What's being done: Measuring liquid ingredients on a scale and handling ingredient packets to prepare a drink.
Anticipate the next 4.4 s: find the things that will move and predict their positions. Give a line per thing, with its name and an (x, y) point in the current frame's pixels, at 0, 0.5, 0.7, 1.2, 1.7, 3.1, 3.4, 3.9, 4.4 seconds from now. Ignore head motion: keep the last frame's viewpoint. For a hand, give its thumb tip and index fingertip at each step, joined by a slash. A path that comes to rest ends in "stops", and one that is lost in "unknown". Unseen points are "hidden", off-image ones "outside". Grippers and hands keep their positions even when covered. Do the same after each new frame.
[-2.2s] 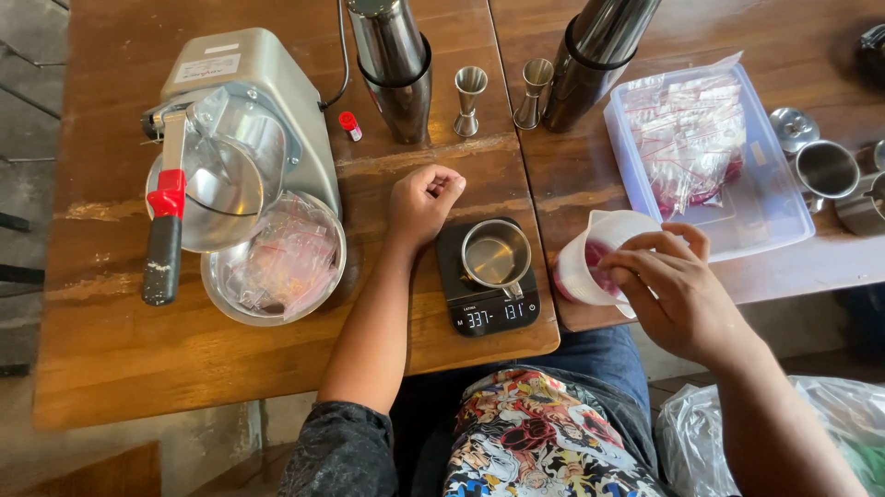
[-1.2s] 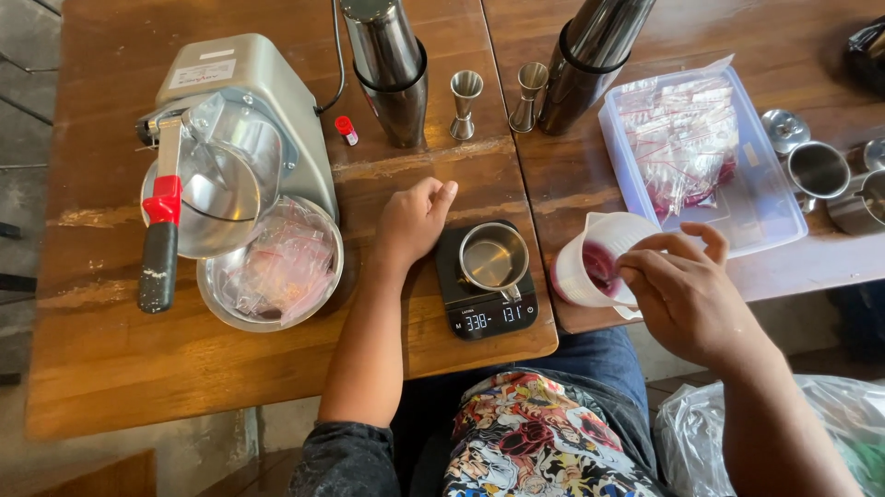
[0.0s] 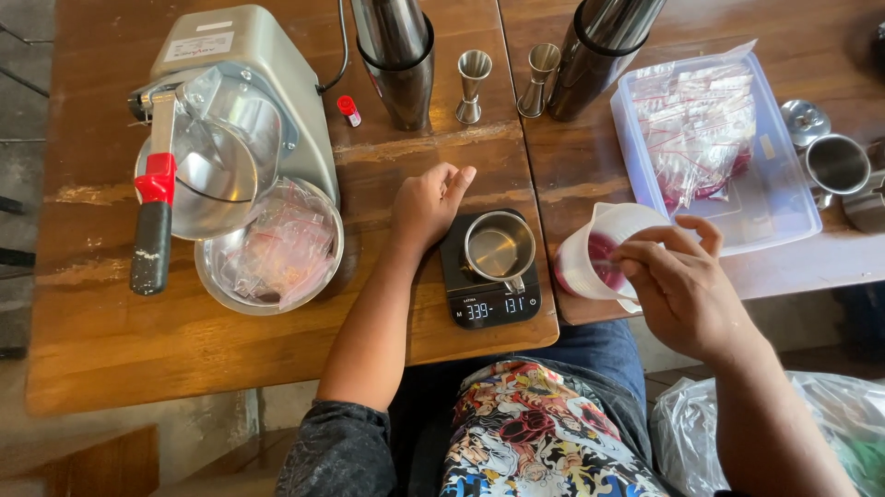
metal spoon: (611, 264) (619, 278) (618, 248) (609, 260) (616, 273) (629, 261) (622, 278) (623, 259) (613, 253)
left hand: (470, 174)/(454, 196) (446, 160)/(441, 162) (451, 165)/(444, 167) stops
right hand: (629, 264)/(619, 268) (634, 276)/(627, 284) (639, 261)/(630, 266) (629, 266)/(618, 268) (627, 276)/(619, 285) (639, 260)/(634, 260) (635, 271)/(629, 275) (635, 255)/(632, 256) (625, 262)/(612, 252)

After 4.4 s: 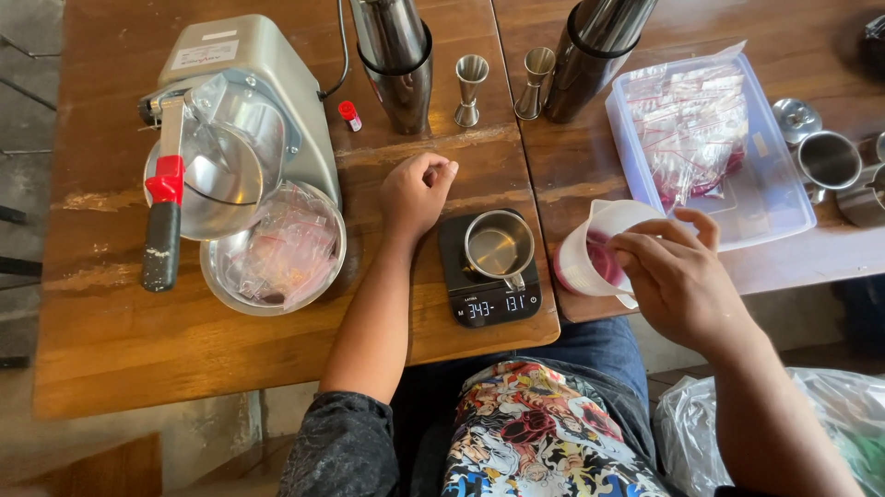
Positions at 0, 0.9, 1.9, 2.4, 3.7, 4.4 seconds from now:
metal spoon: (611, 248) (609, 264) (620, 258) (610, 248) (602, 268) (622, 251)
right hand: (623, 257)/(610, 248) (622, 261)/(618, 273) (631, 257)/(625, 255) (623, 261)/(614, 252) (617, 273)/(605, 269) (639, 256)/(632, 253)

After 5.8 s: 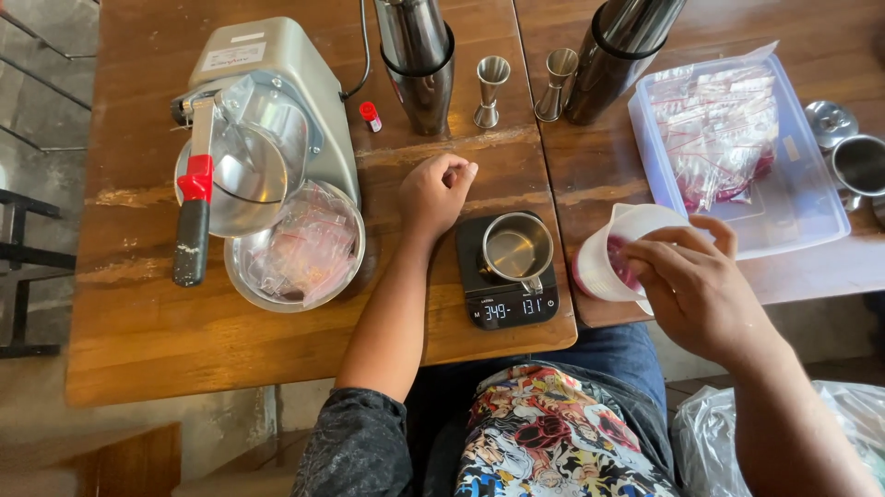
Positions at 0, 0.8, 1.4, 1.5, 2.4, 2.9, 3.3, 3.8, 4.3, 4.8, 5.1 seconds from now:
metal spoon: (622, 250) (625, 262) (634, 271) (646, 269) (639, 261) (638, 250) (644, 250) (631, 248) (634, 259) stops
right hand: (640, 266)/(626, 255) (640, 267)/(627, 256) (645, 272)/(638, 281) (654, 258)/(651, 266) (645, 262)/(640, 267) (644, 259)/(636, 255) stops

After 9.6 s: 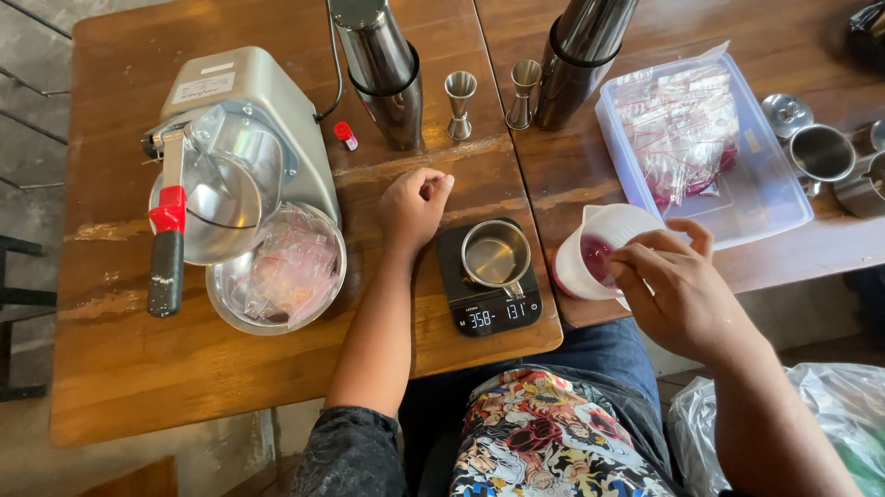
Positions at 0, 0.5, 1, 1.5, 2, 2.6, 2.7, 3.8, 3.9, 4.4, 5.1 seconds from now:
metal spoon: (610, 262) (616, 280) (621, 269) (616, 259) (604, 244) (613, 274) (619, 278) (609, 243) (604, 254) (602, 247) (647, 273)
right hand: (618, 267)/(615, 277) (623, 262)/(622, 273) (624, 261)/(623, 267) (625, 259)/(622, 260) (614, 252)/(611, 253) (612, 270)/(610, 273) (620, 271)/(616, 275) (620, 250)/(614, 251) (614, 255)/(605, 260) (616, 257)/(608, 256) (669, 263)/(651, 265)

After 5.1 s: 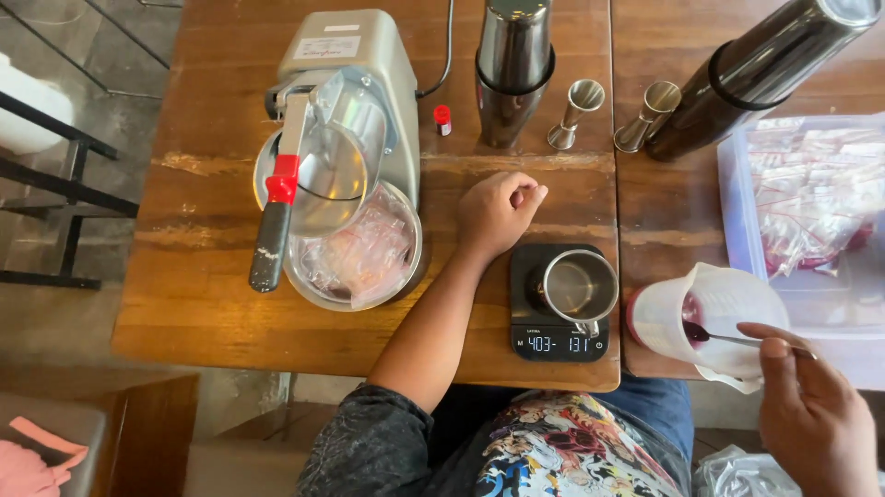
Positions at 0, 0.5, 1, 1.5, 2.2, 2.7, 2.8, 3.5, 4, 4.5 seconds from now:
translucent plastic measuring jug: (708, 320) (708, 320) (680, 303) (668, 296) (668, 291) (685, 301) (695, 301) (721, 300) stops
metal spoon: (740, 340) (744, 333) (725, 306) (704, 282) (694, 273) (728, 278) (754, 286) (781, 340) (775, 328) (773, 330)
small clear plastic packet: hidden hidden hidden hidden hidden hidden hidden hidden (328, 265) (309, 249)
left hand: (540, 186)/(531, 193) (540, 186)/(531, 195) (539, 187)/(530, 197) (539, 187)/(530, 196) (539, 186)/(531, 195) (538, 185)/(530, 193) (536, 182)/(528, 190) (540, 246)/(542, 211) (335, 273)/(331, 247) (314, 265)/(317, 244)
right hand: (773, 339)/(744, 331) (761, 325)/(733, 330) (727, 302)/(732, 327) (696, 292)/(714, 308) (691, 288)/(695, 288) (719, 288)/(727, 306) (738, 287)/(737, 301) (794, 326)/(761, 328) (763, 318)/(788, 296) (789, 323)/(804, 303)

